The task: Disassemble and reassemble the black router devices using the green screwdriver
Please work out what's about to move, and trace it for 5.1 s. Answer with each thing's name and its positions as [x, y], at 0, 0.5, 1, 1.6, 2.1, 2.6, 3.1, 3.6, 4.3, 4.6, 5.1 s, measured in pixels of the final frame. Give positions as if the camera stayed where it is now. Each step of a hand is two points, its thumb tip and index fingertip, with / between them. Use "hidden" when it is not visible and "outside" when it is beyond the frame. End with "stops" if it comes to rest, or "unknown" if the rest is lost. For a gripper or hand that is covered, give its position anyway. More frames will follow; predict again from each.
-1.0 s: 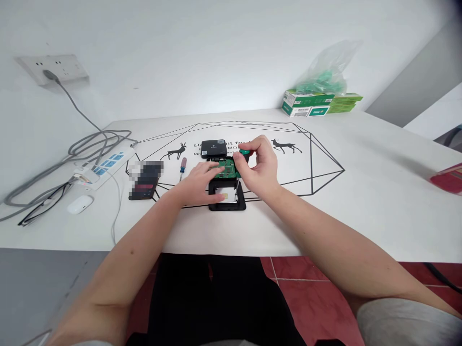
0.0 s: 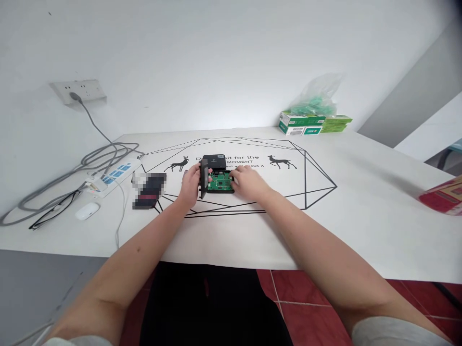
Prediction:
black router bottom cover with label: [213, 190] [200, 173] [223, 183] [222, 191] [222, 191] [222, 191] [220, 191] [218, 187] stops
black router body with circuit board: [221, 182] [221, 194] [219, 196] [221, 197] [221, 197] [221, 197] [220, 198] [217, 193] stops
right hand: [233, 183]/[231, 180] [216, 188]/[224, 193] [225, 200]/[216, 172] [226, 205]/[213, 184] [226, 207]/[214, 183] [223, 204]/[215, 180] [221, 204]/[214, 179] [219, 202]/[217, 176] [218, 199]/[217, 177] [217, 199]/[216, 176] [222, 195]/[224, 179]

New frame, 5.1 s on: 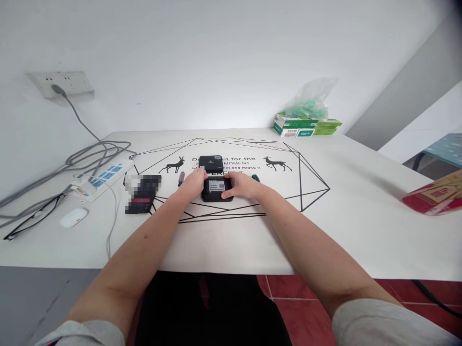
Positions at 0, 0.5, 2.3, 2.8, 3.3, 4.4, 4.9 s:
right hand: [220, 198]/[222, 181] [219, 197]/[220, 178] [218, 197]/[221, 179] [219, 196]/[221, 179] [219, 196]/[221, 179] [224, 206]/[219, 179] [224, 207]/[219, 179]

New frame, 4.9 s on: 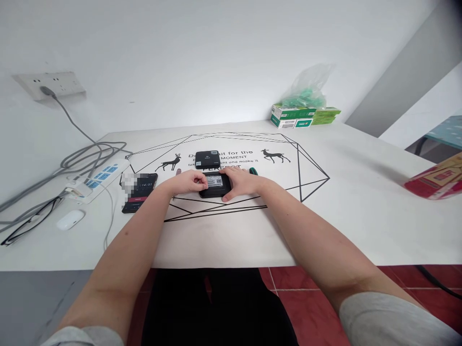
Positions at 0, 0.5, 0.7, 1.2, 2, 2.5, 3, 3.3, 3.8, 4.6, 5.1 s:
left hand: [206, 188]/[205, 190] [205, 190]/[205, 190] [204, 188]/[205, 188] [193, 173]/[197, 177] [197, 170]/[200, 173] [217, 174]/[218, 179] [214, 175]/[219, 177] [209, 176]/[207, 169] [207, 199]/[208, 171] [209, 201]/[207, 170] [211, 200]/[207, 170]
right hand: [222, 202]/[216, 175] [222, 202]/[217, 174] [223, 202]/[217, 174] [222, 202]/[216, 175] [221, 202]/[213, 170] [220, 203]/[209, 167] [220, 204]/[210, 169] [221, 204]/[213, 169] [223, 201]/[214, 168] [225, 199]/[217, 172] [244, 172]/[250, 165]

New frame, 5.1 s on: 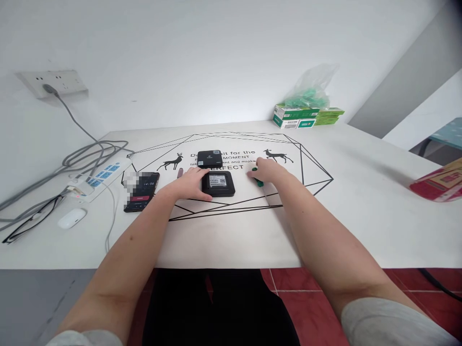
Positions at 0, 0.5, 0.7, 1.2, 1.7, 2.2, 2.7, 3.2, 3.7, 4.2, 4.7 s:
green screwdriver: [257, 178] [248, 150] [245, 152] [240, 152] [240, 154] [244, 152] [237, 155] stops
left hand: [213, 200]/[209, 170] [217, 205]/[216, 174] [218, 207]/[215, 173] [220, 208]/[212, 171] [220, 208]/[212, 171] [229, 204]/[225, 172] [224, 207]/[218, 169] [216, 207]/[209, 170] stops
right hand: [246, 173]/[251, 165] [247, 140]/[252, 134] [242, 145]/[245, 136] [236, 148]/[238, 138] [235, 149]/[237, 139] [240, 145]/[243, 136] [236, 148]/[234, 139] [234, 151]/[236, 142] [232, 152]/[234, 141] [238, 150]/[232, 139] [234, 150]/[238, 141]

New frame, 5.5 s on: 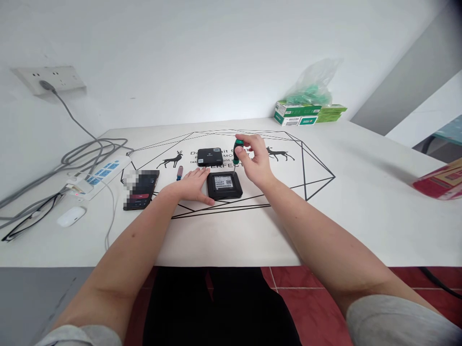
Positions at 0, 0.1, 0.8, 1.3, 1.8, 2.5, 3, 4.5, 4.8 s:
green screwdriver: [237, 153] [236, 152] [238, 153] [237, 153] [236, 152] [236, 152] [237, 153] [213, 166] [211, 166]
right hand: [237, 148]/[234, 138] [239, 146]/[234, 137] [234, 148]/[238, 141] [236, 148]/[233, 138] [234, 148]/[235, 139] [233, 150]/[233, 139] [232, 153]/[235, 138] [216, 159]/[207, 152] [209, 159]/[209, 155]

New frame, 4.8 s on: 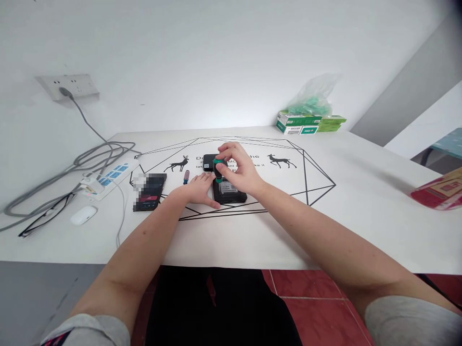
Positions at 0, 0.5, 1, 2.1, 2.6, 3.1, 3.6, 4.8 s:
green screwdriver: [219, 171] [228, 168] [220, 172] [219, 172] [219, 171] stops

